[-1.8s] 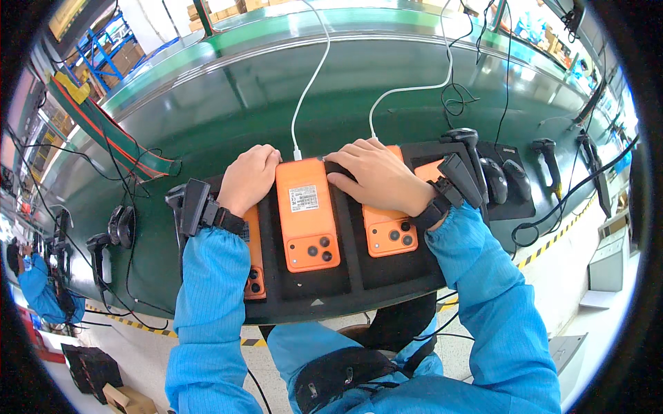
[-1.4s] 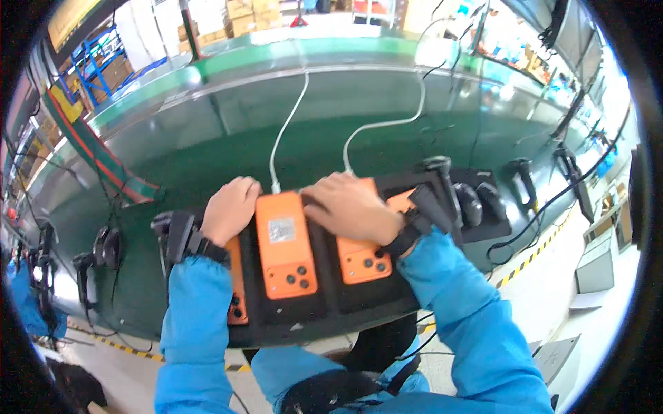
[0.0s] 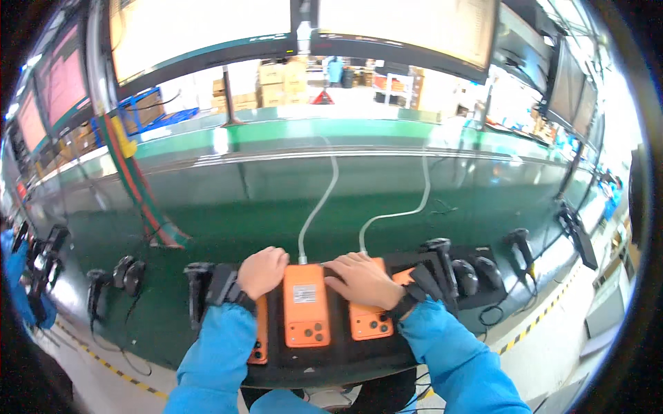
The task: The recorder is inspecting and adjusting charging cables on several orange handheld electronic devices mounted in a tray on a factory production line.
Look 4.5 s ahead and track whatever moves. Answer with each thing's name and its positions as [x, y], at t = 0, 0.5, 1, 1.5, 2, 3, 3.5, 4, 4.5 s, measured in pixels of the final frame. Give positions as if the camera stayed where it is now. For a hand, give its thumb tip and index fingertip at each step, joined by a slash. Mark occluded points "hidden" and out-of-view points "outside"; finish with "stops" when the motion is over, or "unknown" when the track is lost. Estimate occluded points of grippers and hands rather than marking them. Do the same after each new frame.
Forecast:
white charging cable: [328, 190] [328, 190] [328, 198] [317, 209] [318, 218] [282, 225] [239, 236] stops
white charging cable: [407, 213] [406, 204] [400, 200] [392, 197] [388, 201] [389, 210] [418, 223] [411, 217] [411, 217]
orange smartphone: [306, 305] [306, 305] [309, 306] [298, 318] [306, 323] [275, 333] [261, 312] stops
orange smartphone: [369, 305] [383, 288] [381, 286] [372, 285] [368, 293] [341, 322] [313, 310] stops
left hand: [284, 257]/[280, 261] [301, 247]/[295, 254] [328, 253]/[315, 247] [329, 250]/[326, 255] [338, 262]/[339, 265] [334, 254]/[322, 220] [334, 265]/[316, 255] [330, 268]/[322, 255] [318, 260]/[312, 253]
right hand: [329, 281]/[328, 266] [383, 237]/[388, 231] [381, 236]/[393, 246] [381, 228]/[387, 238] [381, 229]/[386, 237] [383, 232]/[382, 238] [377, 232]/[381, 231] [357, 242]/[371, 249] [351, 247]/[357, 245]

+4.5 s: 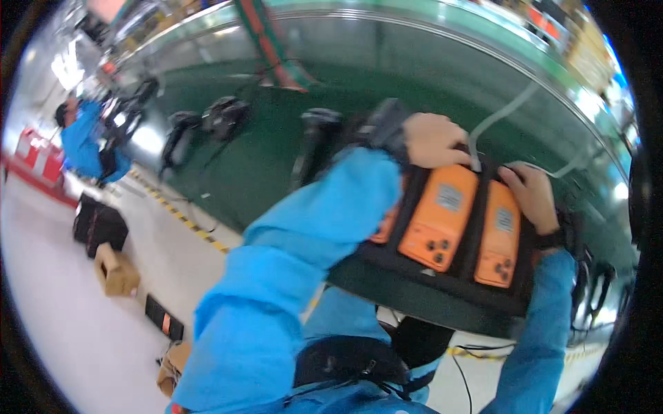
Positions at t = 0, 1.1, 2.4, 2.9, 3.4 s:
left hand: [469, 167]/[462, 155] [522, 199]/[517, 160] [485, 182]/[465, 162] [483, 183]/[466, 166] [481, 183]/[462, 168]
right hand: [504, 171]/[507, 172] [558, 204]/[563, 207] unknown

